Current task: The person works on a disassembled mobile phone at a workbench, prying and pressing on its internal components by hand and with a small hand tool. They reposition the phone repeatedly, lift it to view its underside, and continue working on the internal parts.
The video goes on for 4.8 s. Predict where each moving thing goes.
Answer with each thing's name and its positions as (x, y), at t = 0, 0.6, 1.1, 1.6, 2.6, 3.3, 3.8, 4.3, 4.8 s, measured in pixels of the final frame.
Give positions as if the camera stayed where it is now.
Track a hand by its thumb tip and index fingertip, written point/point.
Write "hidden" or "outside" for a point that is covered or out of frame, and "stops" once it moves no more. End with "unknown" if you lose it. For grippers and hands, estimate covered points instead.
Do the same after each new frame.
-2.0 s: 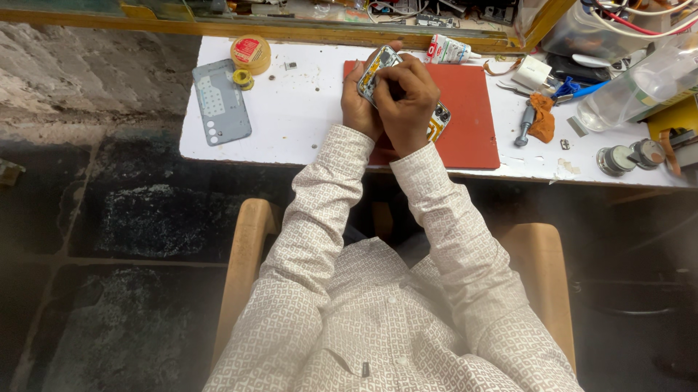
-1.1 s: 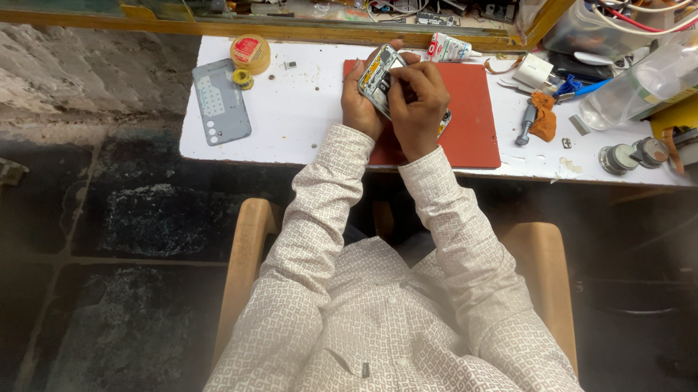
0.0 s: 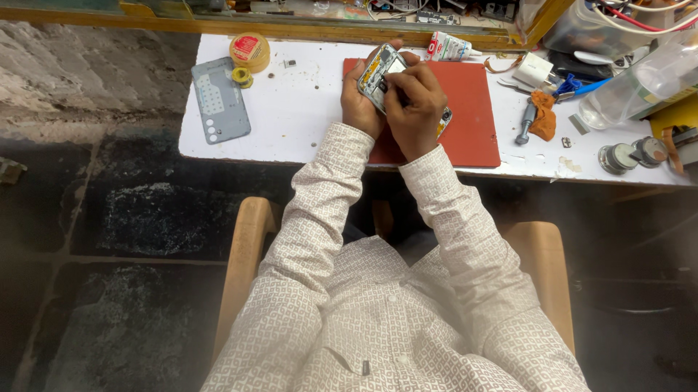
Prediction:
opened smartphone without back cover: (399, 88) (399, 88) (400, 88) (399, 87) (388, 93) (374, 96) (376, 96) (380, 96) (391, 96)
small flat metal blade: (579, 124) (579, 124) (579, 124) (579, 124) (579, 124) (579, 124) (570, 150) (562, 172) (580, 169)
left hand: (359, 62)/(396, 41) (360, 61)/(398, 41) (361, 61)/(397, 41) (359, 63)/(397, 43) (342, 59)/(385, 42) (324, 68)/(358, 45) (325, 65)/(361, 44) (332, 66)/(365, 45) (342, 63)/(378, 44)
right hand: (392, 84)/(389, 77) (391, 86)/(388, 79) (387, 89)/(385, 81) (380, 101)/(377, 93) (406, 81)/(405, 77) (498, 112)/(501, 108) (568, 145)/(556, 134) (566, 184)/(560, 170) (590, 170)/(588, 168)

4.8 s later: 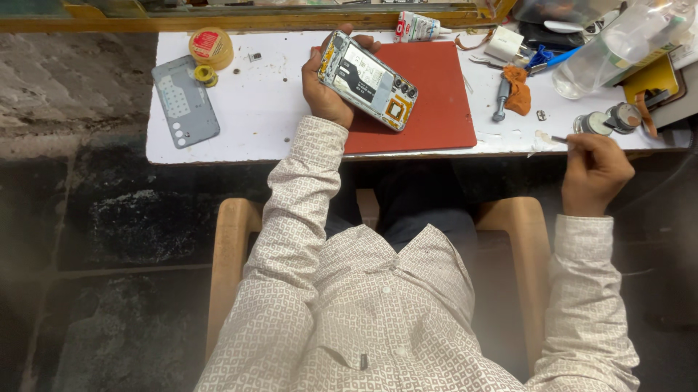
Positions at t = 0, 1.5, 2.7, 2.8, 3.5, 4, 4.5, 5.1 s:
left hand: (315, 51)/(349, 28) (332, 53)/(361, 25) (334, 55)/(362, 26) stops
right hand: (571, 139)/(570, 137) (376, 47)/(374, 39) (375, 48)/(376, 43) (369, 51)/(371, 47) (371, 52)/(372, 46) (373, 49)/(374, 41) (367, 60)/(369, 51) (365, 60)/(367, 51)

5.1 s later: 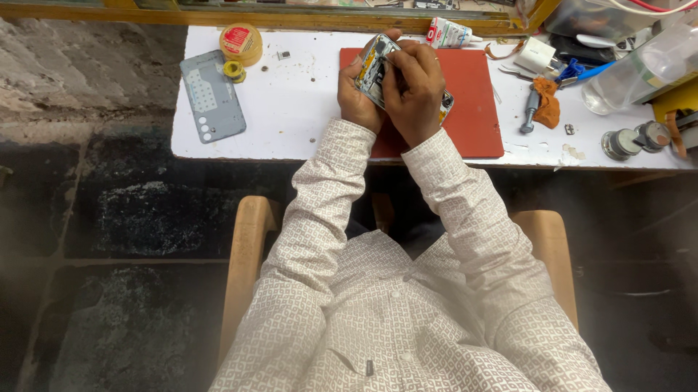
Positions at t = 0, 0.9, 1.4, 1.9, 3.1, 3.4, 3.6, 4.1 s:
right hand: (389, 64)/(391, 55) (392, 59)/(394, 52) (396, 59)/(398, 51) (382, 77)/(382, 70) (389, 63)/(393, 54) (388, 61)/(392, 52) (381, 75)/(384, 67) (390, 63)/(393, 54)

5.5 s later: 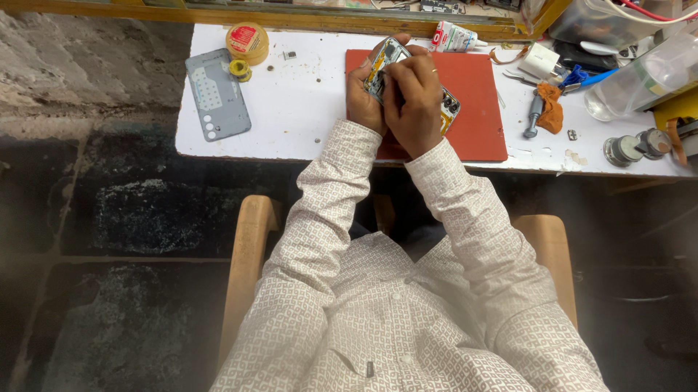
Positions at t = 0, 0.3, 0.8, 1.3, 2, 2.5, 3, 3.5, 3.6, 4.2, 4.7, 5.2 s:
opened smartphone without back cover: (404, 83) (402, 83) (407, 91) (409, 92) (406, 96) (410, 94) (424, 71) (378, 97) (371, 109) (373, 109) stops
small flat metal blade: hidden hidden (427, 50) (462, 71) (454, 80) (455, 80) (460, 81) (463, 83) (457, 86) (444, 101) (438, 109) (432, 109)
left hand: (366, 62)/(400, 34) (368, 62)/(400, 36) (367, 63)/(402, 37) (364, 60)/(398, 33) (395, 68)/(388, 60) (403, 86)/(396, 55) (423, 114)/(422, 86) (358, 100)/(369, 83) (356, 102)/(366, 86) (362, 95)/(358, 84) (396, 109)/(362, 87) (406, 115)/(365, 85)
right hand: (389, 77)/(391, 69) (398, 64)/(399, 60) (432, 56)/(427, 49) (465, 69)/(464, 67) (454, 80)/(453, 81) (454, 81)/(452, 81) (461, 81)/(459, 80) (463, 83)/(463, 82) (453, 88)/(452, 87) (447, 100)/(447, 99) (442, 108)/(442, 108) (438, 112)/(437, 106)

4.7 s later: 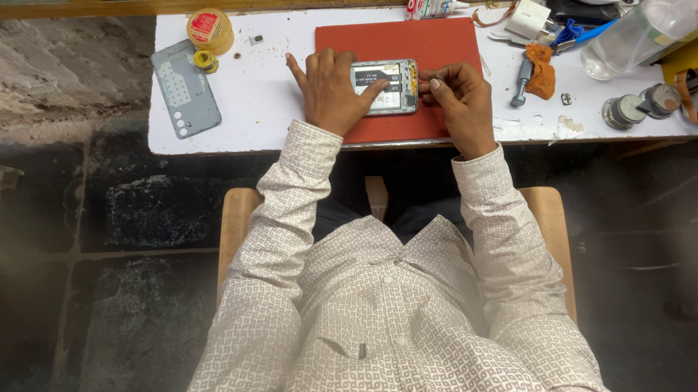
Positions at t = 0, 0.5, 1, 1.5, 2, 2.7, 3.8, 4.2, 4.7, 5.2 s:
small flat metal blade: (430, 81) (423, 81) (417, 74) hidden hidden hidden hidden hidden hidden (433, 54)
left hand: (387, 84)/(350, 63) (397, 90)/(353, 61) (399, 89)/(358, 59) (401, 89)/(361, 59) (399, 87)/(359, 66) (406, 105)/(399, 88) (409, 118)/(398, 89) (411, 116)/(400, 88) (411, 115)/(401, 88) (412, 115)/(398, 69)
right hand: (434, 79)/(434, 79) (429, 83)/(427, 77) (426, 77)/(423, 72) (432, 77)/(424, 68) (424, 75)/(420, 67) (418, 67)/(419, 64) (421, 64)/(417, 61) (421, 64)/(420, 60) (422, 69)/(418, 67) (439, 54)/(437, 53)

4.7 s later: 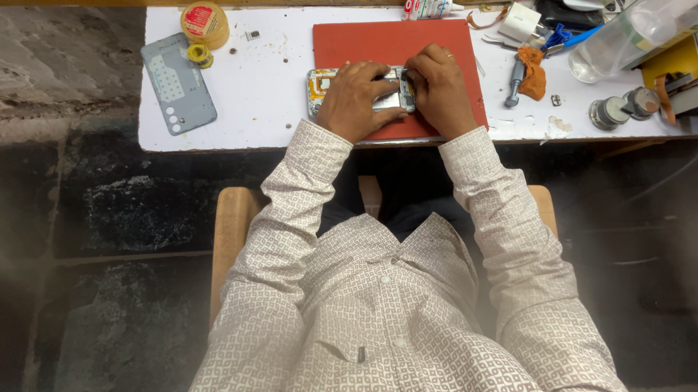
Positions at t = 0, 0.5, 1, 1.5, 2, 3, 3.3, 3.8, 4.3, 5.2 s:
opened smartphone without back cover: (361, 90) (361, 91) (354, 91) (352, 91) (352, 89) (345, 89) stops
small flat metal blade: hidden (424, 56) (419, 55) (419, 56) (405, 59) stops
left hand: (403, 116)/(393, 89) (404, 116)/(391, 70) (405, 115)/(394, 78) (403, 115)/(393, 93) (402, 112)/(385, 60) (385, 72)/(380, 63) (388, 68)/(378, 66) (391, 73)/(379, 70) stops
right hand: (414, 71)/(410, 69) (431, 56)/(428, 55) (425, 57)/(425, 56) (424, 55)/(423, 55) (411, 56)/(411, 53) stops

